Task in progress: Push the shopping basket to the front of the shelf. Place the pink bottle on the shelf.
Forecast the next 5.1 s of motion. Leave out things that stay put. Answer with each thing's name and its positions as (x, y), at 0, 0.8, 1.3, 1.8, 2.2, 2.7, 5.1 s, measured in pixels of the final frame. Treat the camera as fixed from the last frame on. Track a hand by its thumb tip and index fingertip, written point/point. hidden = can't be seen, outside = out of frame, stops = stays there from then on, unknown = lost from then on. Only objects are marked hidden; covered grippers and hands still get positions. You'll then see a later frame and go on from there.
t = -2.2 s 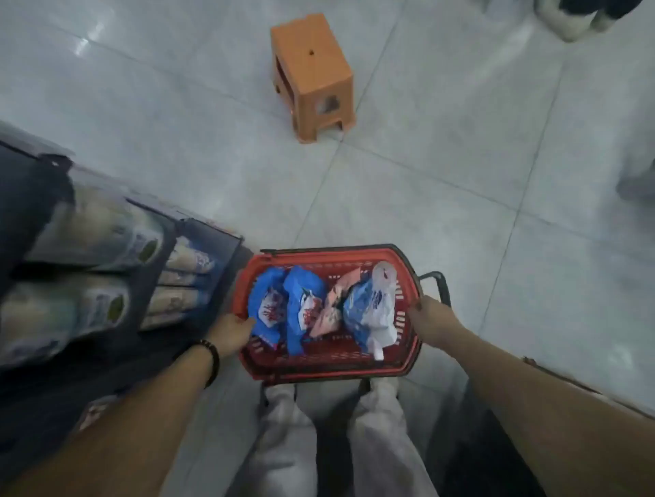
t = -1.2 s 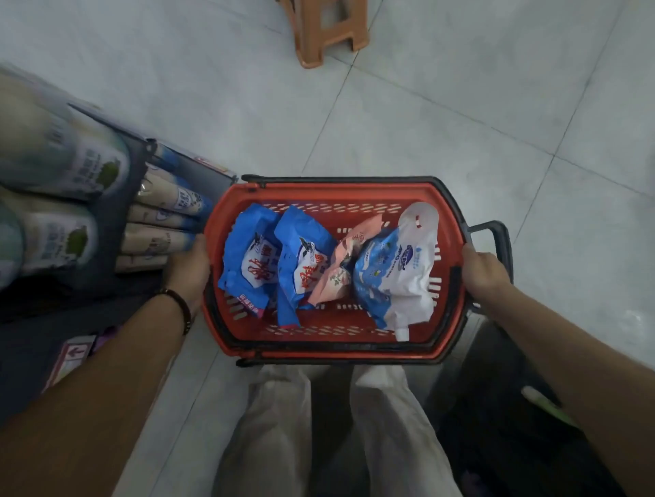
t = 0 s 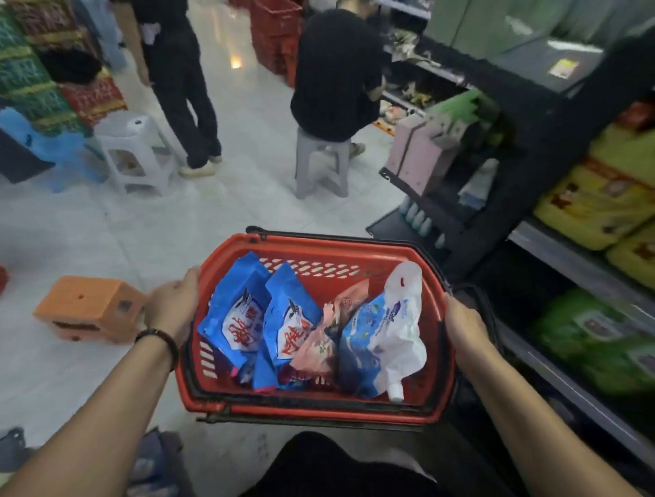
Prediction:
red shopping basket: (315, 328) outside outside hidden hidden hidden hidden
left hand: (198, 262)/(203, 298) (562, 387)/(519, 412) outside outside unknown
right hand: (445, 288)/(444, 309) outside unknown

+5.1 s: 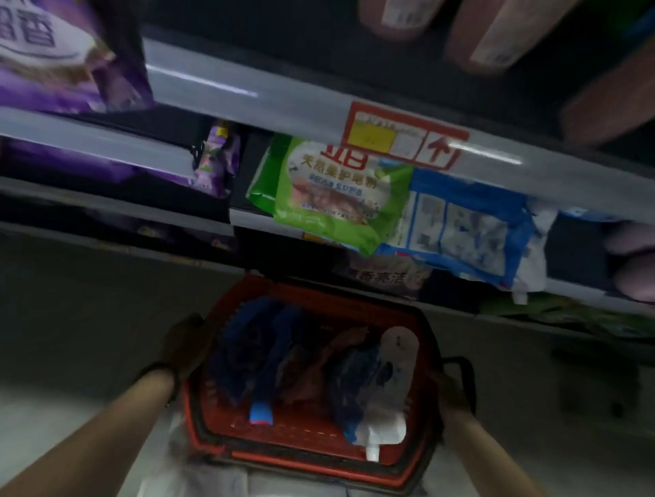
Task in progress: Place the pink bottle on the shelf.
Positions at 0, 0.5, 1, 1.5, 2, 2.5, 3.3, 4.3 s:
pink bottle: (612, 102) (612, 102) (612, 102) (612, 102) (612, 102) (612, 102) outside outside

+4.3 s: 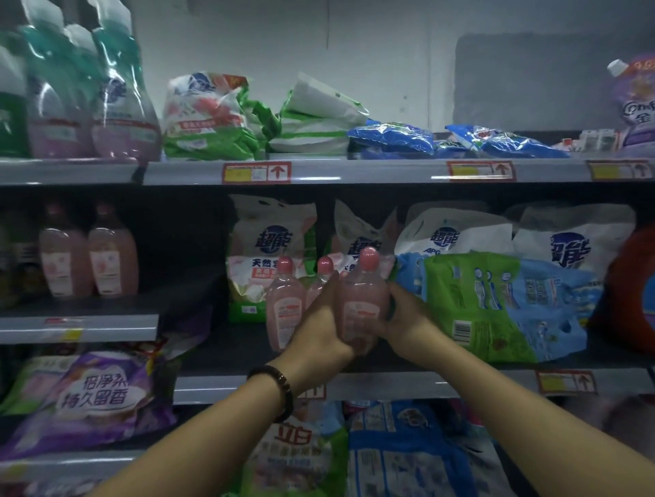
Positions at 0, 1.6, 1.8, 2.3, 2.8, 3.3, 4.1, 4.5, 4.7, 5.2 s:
pink bottle: (363, 299) (60, 247) (48, 251) (38, 252) (38, 260) stops
pink bottle: (285, 305) (285, 305) (285, 305) (285, 305) (285, 307) (287, 305) (173, 266) (113, 260) (96, 259) (93, 254)
left hand: (375, 341)/(354, 272) (69, 285)/(27, 247) (61, 274)/(26, 248) (74, 291)/(58, 270) (253, 334)/(242, 312) (289, 322)/(279, 309) (152, 287)/(135, 267) (104, 298)/(84, 259) (101, 304)/(78, 272) (104, 299)/(77, 265)

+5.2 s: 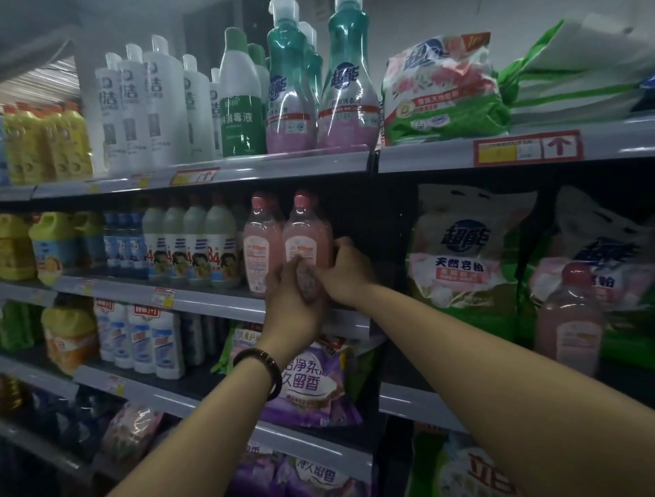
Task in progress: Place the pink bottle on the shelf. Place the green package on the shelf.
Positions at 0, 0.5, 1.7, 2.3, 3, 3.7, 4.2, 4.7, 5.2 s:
pink bottle: (571, 323) (571, 323) (482, 274) (361, 249) (349, 254) stops
green soap powder package: (471, 469) (471, 469) (471, 469) (471, 469) (471, 469) (471, 469) outside outside outside
left hand: (323, 290)/(297, 254) (490, 344)/(476, 317) (445, 331)/(439, 297) (345, 334)/(355, 305) (352, 354)/(361, 329) outside outside outside outside
right hand: (307, 262)/(329, 246) (507, 299)/(515, 278) (476, 288)/(491, 272) (357, 260)/(374, 250) (394, 316)/(396, 310) outside outside outside outside

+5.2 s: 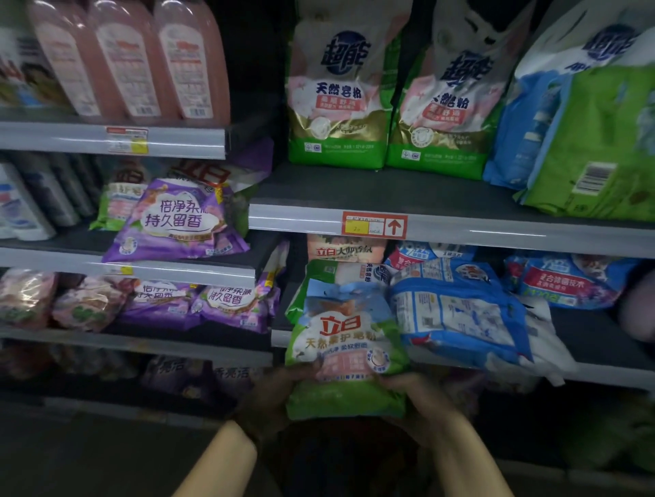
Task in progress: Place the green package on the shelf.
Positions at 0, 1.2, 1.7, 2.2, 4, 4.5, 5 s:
green soap powder package: (344, 350) (110, 320) (76, 199) (103, 202) (91, 209) stops
purple detergent package: (182, 217) (182, 217) (182, 217) (182, 217) (155, 319) (188, 398) (212, 307)
left hand: (327, 367)/(331, 360) (26, 389)/(69, 372) (38, 198)/(17, 218) (89, 250)/(95, 255) (87, 354)/(121, 339) (104, 416)/(132, 414) (149, 312)/(146, 301)
right hand: (371, 382)/(369, 362) (100, 302)/(109, 307) (53, 171)/(94, 180) (90, 257)/(105, 225) (158, 307)/(144, 344) (294, 455)/(285, 447) (228, 326)/(229, 324)

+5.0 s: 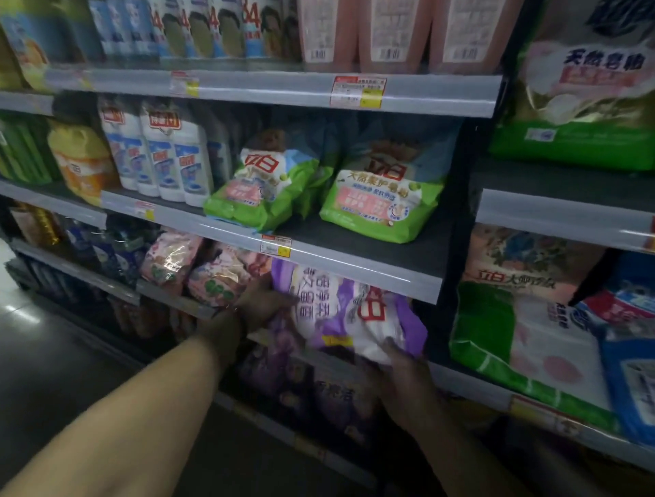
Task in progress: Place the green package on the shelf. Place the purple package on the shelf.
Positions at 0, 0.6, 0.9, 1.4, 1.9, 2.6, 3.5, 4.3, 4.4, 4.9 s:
blue detergent package: (630, 374) (630, 374) (630, 374) (630, 374) (630, 374) (634, 377) outside outside outside outside
left hand: (297, 303)/(292, 289) (340, 366)/(344, 339) (395, 389)/(395, 373) (600, 473)/(550, 428) outside outside outside outside outside outside
right hand: (381, 342)/(376, 340) (362, 373)/(361, 369) (406, 383)/(401, 374) (597, 420)/(597, 408) outside outside outside outside outside outside

